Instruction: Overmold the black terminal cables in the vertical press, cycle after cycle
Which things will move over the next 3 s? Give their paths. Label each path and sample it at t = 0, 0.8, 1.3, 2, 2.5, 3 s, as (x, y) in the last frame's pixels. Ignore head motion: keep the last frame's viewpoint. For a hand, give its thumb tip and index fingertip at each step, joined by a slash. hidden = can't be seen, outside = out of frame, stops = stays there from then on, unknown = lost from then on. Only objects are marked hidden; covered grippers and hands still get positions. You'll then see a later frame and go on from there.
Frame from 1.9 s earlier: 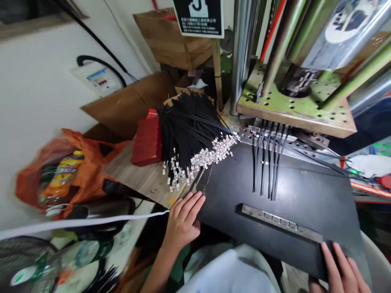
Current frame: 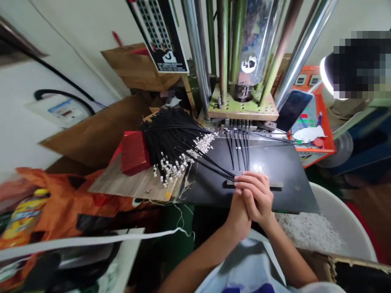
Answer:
bunch of black terminal cables: (217, 168) (217, 231) (246, 188) (244, 193) (249, 198) (254, 209)
left hand: (246, 180)/(249, 185) (237, 203)/(244, 209) (254, 183)/(257, 181) (248, 183)/(251, 179) (248, 183)/(257, 181) (241, 182)/(245, 173)
right hand: (245, 193)/(235, 187) (294, 199)/(299, 200) (265, 186)/(261, 187) (269, 187)/(264, 185) (268, 185)/(265, 184) (274, 185)/(272, 185)

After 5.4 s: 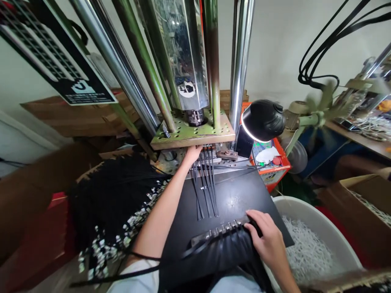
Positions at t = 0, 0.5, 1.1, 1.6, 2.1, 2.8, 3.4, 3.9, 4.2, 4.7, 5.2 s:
slotted metal jig bar: (222, 230) (221, 231) (223, 230) (223, 230) (223, 230) (223, 230) (203, 159) (202, 157) hidden hidden hidden
slotted metal jig bar: (206, 154) (205, 157) (203, 160) (178, 174) (172, 172) (217, 207) (222, 207) stops
bunch of black terminal cables: (205, 186) (205, 186) (220, 183) (211, 170) (218, 176) (222, 175) stops
bunch of black terminal cables: (223, 252) (223, 252) (223, 252) (223, 252) (223, 252) (223, 252) (214, 206) (209, 188) (207, 194) (210, 188) (208, 190)
right hand: (249, 222)/(247, 213) (252, 224)/(245, 215) (218, 184)/(216, 168) (207, 165)/(204, 162) (221, 183)/(216, 168) (232, 204)/(226, 200) (224, 157)/(217, 155) (214, 138)/(213, 133) (203, 155)/(203, 151) (208, 153)/(207, 150) (220, 168)/(209, 161)

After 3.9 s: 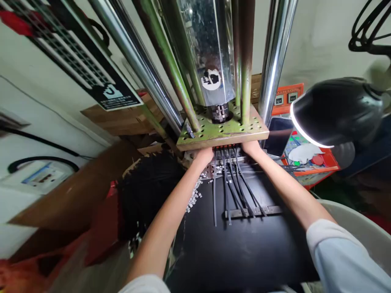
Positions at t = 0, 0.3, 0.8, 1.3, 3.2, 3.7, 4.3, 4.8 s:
bunch of black terminal cables: hidden hidden hidden hidden hidden (117, 248) (209, 251) (267, 222)
left hand: (212, 148)/(213, 142) (225, 154)/(226, 146) (223, 151)/(225, 149) (226, 166)/(227, 151) (141, 220)/(146, 224) (134, 218)/(143, 222) (265, 285)/(268, 276) outside
right hand: (240, 132)/(237, 127) (228, 152)/(227, 146) (233, 149)/(231, 146) (248, 168)/(235, 158) (310, 271)/(303, 240) unknown

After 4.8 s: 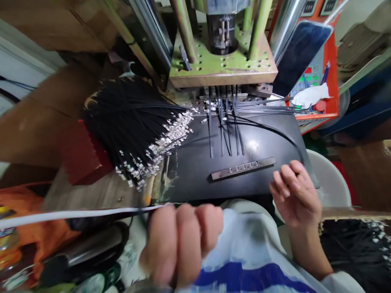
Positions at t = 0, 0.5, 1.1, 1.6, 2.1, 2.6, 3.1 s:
bunch of black terminal cables: (275, 134) (261, 181) (258, 182) (257, 186) (256, 190) (252, 191) (251, 193)
left hand: (184, 228)/(215, 239) (243, 174)/(245, 176) (237, 172)/(243, 172) (237, 171)/(240, 173) (230, 173)/(232, 171) (230, 173)/(235, 176) (94, 215)/(94, 206)
right hand: (289, 179)/(290, 177) (255, 175)/(252, 178) (254, 171)/(253, 175) (260, 170)/(255, 170) (262, 169)/(259, 169) (265, 168)/(263, 169) (225, 128)/(229, 122)

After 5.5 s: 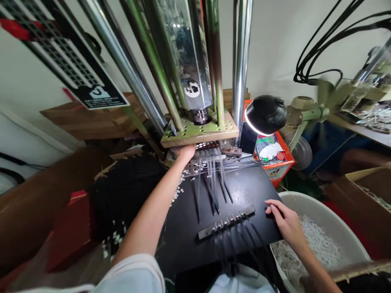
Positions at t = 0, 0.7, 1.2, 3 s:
slotted metal jig bar: hidden (166, 175) (205, 193) (221, 236)
slotted metal jig bar: (227, 222) (227, 222) (227, 222) (213, 152)
bunch of black terminal cables: (237, 248) (237, 248) (237, 248) (219, 182)
right hand: (271, 207)/(265, 205) (217, 169)/(211, 165) (222, 190)/(225, 188) unknown

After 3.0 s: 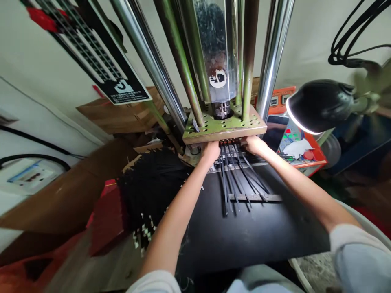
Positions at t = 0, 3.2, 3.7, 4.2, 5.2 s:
slotted metal jig bar: (254, 198) (254, 198) (254, 198) (243, 231) (259, 233)
left hand: (217, 148)/(218, 144) (180, 278)/(197, 248) (181, 274)/(189, 254) (158, 212)/(150, 221) unknown

